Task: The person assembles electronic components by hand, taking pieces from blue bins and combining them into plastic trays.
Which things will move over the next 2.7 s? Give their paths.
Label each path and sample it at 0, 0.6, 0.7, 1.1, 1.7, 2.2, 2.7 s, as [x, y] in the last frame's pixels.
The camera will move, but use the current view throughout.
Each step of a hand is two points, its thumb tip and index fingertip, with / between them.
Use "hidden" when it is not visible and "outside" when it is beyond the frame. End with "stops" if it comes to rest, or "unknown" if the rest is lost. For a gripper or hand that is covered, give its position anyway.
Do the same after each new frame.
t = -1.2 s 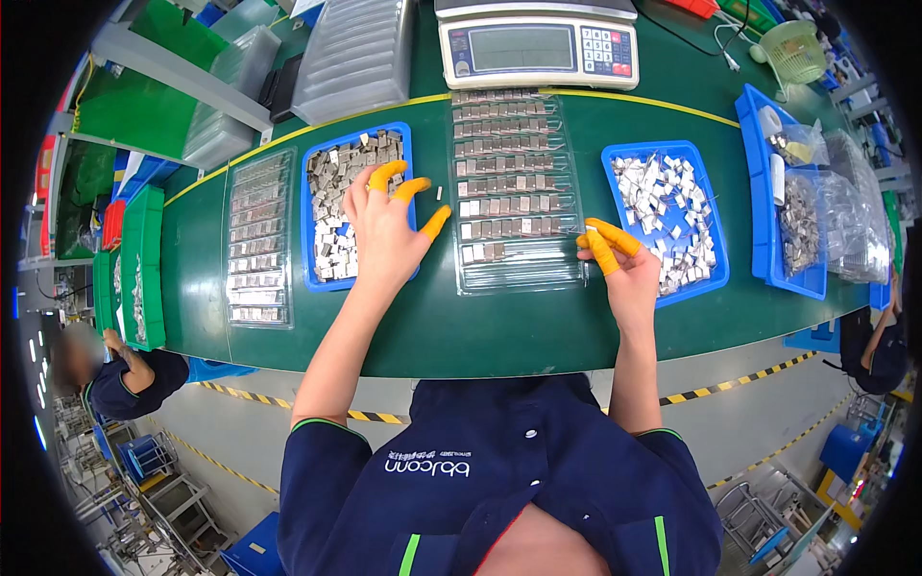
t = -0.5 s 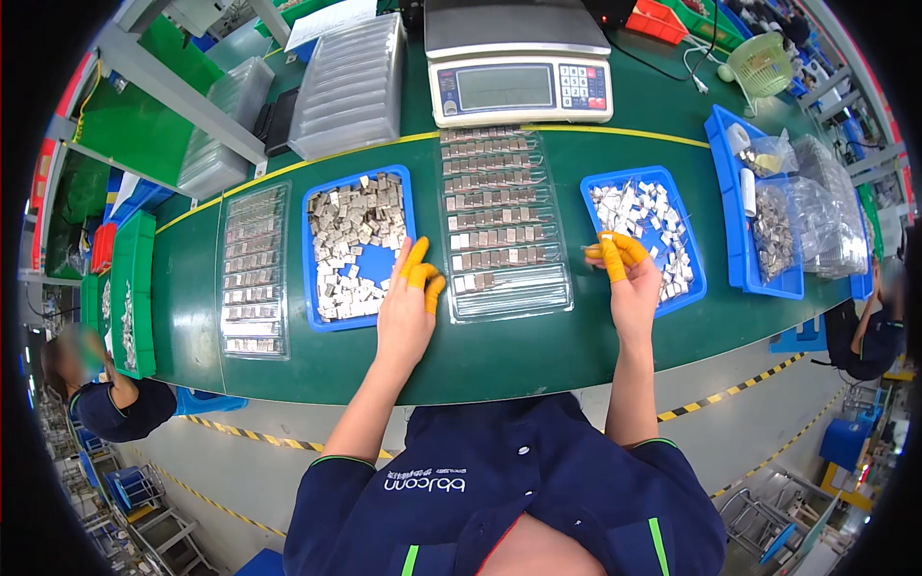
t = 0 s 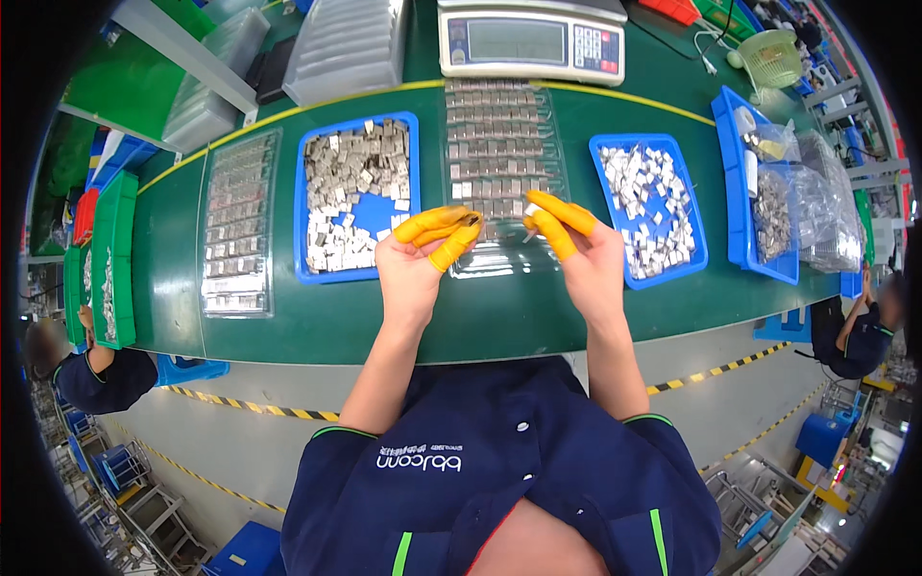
small metal connector shell: [473, 220] [486, 252] [488, 268] [498, 297] [497, 319] [491, 245] [486, 263]
small white connector insert with lead: [532, 210] [494, 249] [495, 266] [505, 298] [501, 321] hidden hidden
left hand: [464, 231]/[459, 209] [472, 259]/[457, 231] [476, 270]/[459, 238] [486, 303]/[477, 266] [489, 324]/[470, 288] [480, 263]/[476, 256] [485, 277]/[486, 275]
right hand: [539, 223]/[536, 200] [508, 261]/[508, 242] [509, 274]/[510, 257] [509, 311]/[506, 279] [500, 330]/[485, 309] [510, 263]/[508, 241] [516, 280]/[501, 255]

